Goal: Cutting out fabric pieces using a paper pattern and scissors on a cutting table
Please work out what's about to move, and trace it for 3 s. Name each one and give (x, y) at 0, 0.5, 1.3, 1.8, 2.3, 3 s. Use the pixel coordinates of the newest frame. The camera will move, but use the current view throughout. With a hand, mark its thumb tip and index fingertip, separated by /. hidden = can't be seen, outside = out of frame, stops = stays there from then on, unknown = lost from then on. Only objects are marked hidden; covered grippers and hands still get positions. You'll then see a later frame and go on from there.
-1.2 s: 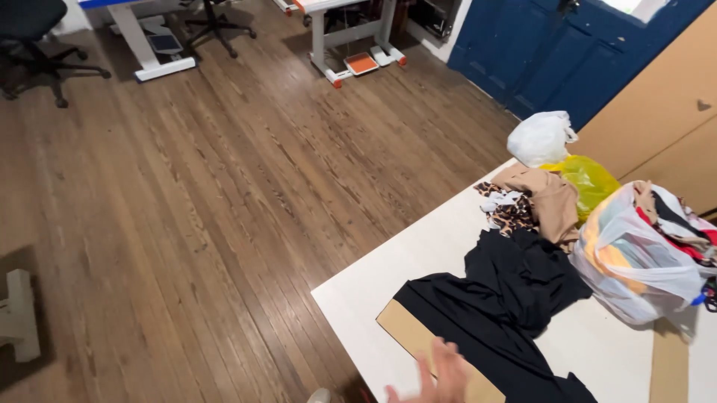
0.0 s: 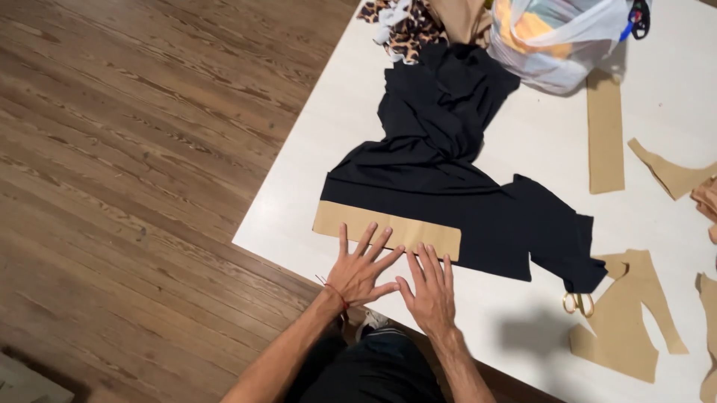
left hand: (401, 289)/(404, 248) (402, 289)/(405, 250) (400, 286)/(402, 244) (402, 285)/(403, 241) (390, 248)/(378, 226) (413, 254)/(424, 241)

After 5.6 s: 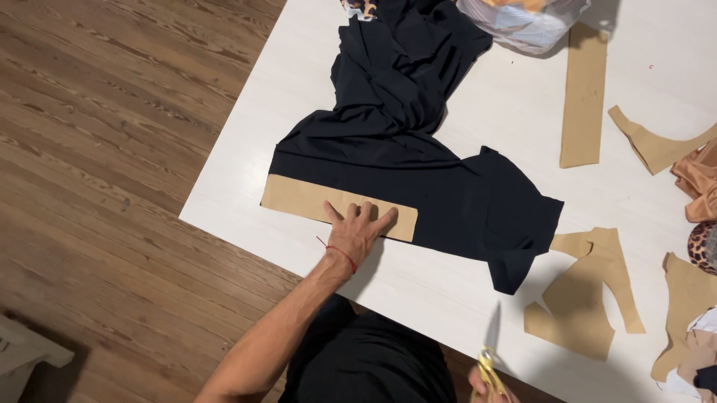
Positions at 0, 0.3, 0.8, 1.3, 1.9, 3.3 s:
gold-handled scissors: (488, 354) (431, 302) (414, 290) (412, 294) (412, 296) (407, 280)
left hand: (364, 232)/(393, 210) (368, 233)/(396, 208) (378, 232)/(395, 209) (385, 236)/(395, 209) (387, 234)/(394, 210) (396, 213)/(393, 209)
right hand: (499, 385)/(483, 391) (432, 322)/(422, 343) (403, 305)/(402, 327) (402, 309)/(406, 328) (401, 311)/(402, 324) (398, 296)/(401, 317)

